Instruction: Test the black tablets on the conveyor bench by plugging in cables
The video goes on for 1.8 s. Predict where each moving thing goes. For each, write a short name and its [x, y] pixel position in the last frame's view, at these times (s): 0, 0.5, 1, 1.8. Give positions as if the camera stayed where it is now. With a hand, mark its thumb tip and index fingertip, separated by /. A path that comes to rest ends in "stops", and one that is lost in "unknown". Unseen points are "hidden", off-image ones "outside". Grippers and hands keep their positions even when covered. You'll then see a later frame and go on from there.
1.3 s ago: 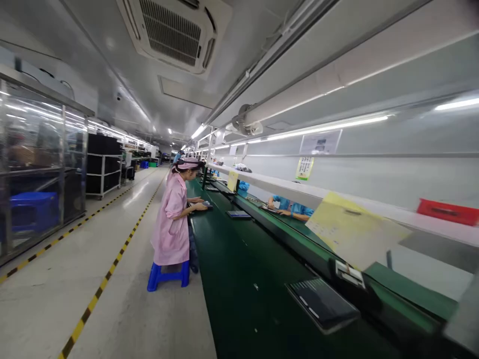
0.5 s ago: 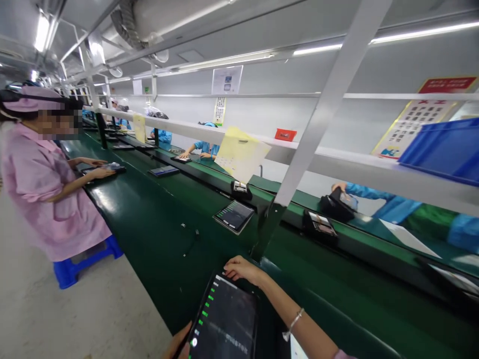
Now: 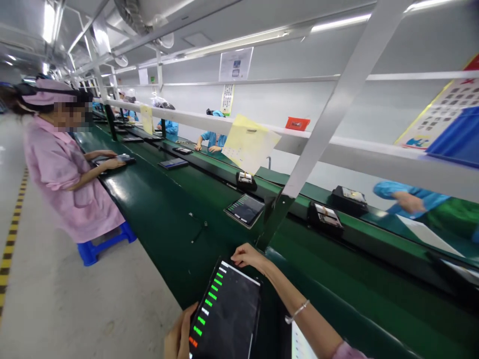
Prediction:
black tablet: [227, 314] [222, 328] [233, 307] [233, 307]
right hand: [229, 259]/[232, 261] [277, 294]/[268, 273] outside unknown

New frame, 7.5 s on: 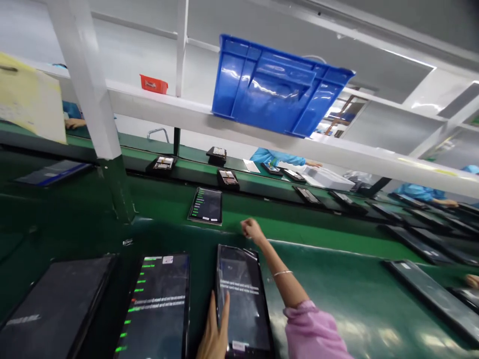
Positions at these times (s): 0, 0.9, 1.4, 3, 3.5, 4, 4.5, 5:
black tablet: [156, 306] [165, 303] [167, 282] [188, 205] stops
black tablet: [242, 301] [283, 221] [283, 221] [283, 221] [283, 221] [283, 221] [283, 221] hidden
black tablet with two white labels: [207, 205] [207, 205] [207, 205] [182, 287] [170, 324] [172, 314] [174, 314] [185, 285]
thin black cable with silver plug: hidden hidden [191, 225] [271, 240] hidden hidden hidden hidden
left hand: [232, 353]/[227, 295] [163, 309]/[161, 276] [152, 314]/[140, 283] [173, 289]/[174, 280] unknown
right hand: [241, 223]/[242, 228] [178, 239]/[179, 247] [201, 216]/[199, 219] [261, 237]/[258, 239] [178, 242]/[187, 246] [177, 245]/[184, 248] [175, 249]/[182, 252] [155, 241]/[165, 246]

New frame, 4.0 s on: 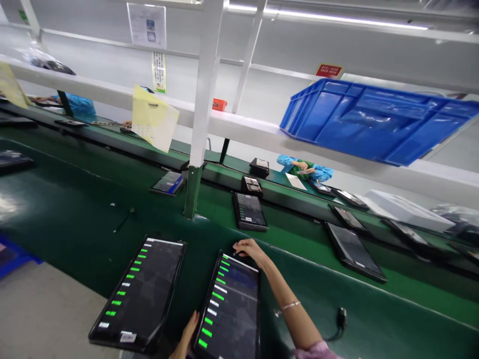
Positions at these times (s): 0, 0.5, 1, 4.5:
black tablet with two white labels: [231, 307] [224, 307] [227, 294] [227, 294]
black tablet with blue T80 stripe: [169, 182] [169, 182] [169, 182] [166, 283]
left hand: [205, 332]/[203, 305] [211, 352]/[196, 306] [110, 328]/[120, 302] [144, 310]/[151, 282]
right hand: [233, 246]/[237, 250] [231, 249]/[234, 254] [218, 237]/[222, 243] [168, 233]/[170, 235]

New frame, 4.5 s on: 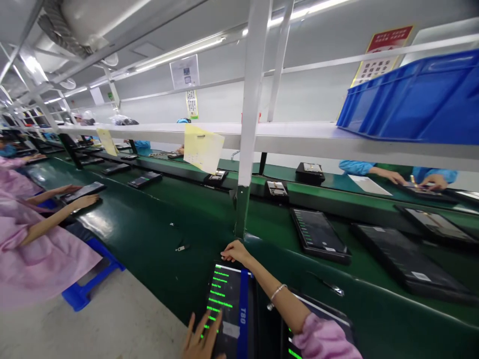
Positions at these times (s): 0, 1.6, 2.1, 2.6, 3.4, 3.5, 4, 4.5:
black tablet with two white labels: [318, 324] [318, 324] [318, 324] outside outside outside outside outside
black tablet with blue T80 stripe: [228, 311] hidden [236, 323] stops
right hand: [222, 253]/[224, 256] [264, 315]/[258, 279] outside/[292, 296] [344, 307]/[336, 287] [360, 308]/[345, 294] [361, 308]/[346, 295] [363, 309]/[348, 295] [353, 299]/[347, 292]

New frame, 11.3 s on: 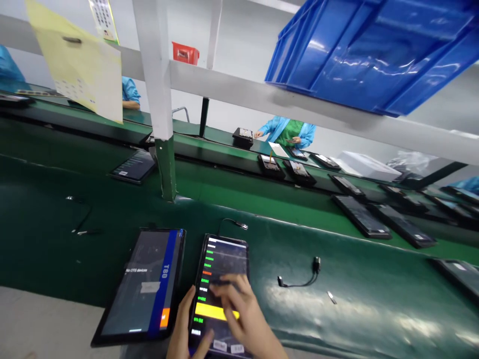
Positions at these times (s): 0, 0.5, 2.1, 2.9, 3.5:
black tablet with two white labels: [221, 294] [227, 287] [276, 195] stops
black tablet with blue T80 stripe: [144, 284] [144, 284] [147, 290] [235, 289] [234, 287]
short black USB adapter cable: [305, 282] [305, 282] [305, 282] [305, 282] [312, 266]
thin black cable with silver plug: [232, 221] [242, 220] hidden [203, 221] hidden
left hand: [205, 323]/[194, 291] [204, 317]/[206, 286] [137, 266]/[130, 246] [219, 269]/[210, 251] [218, 275]/[212, 255]
right hand: [227, 296]/[213, 291] [224, 215]/[229, 221] unknown

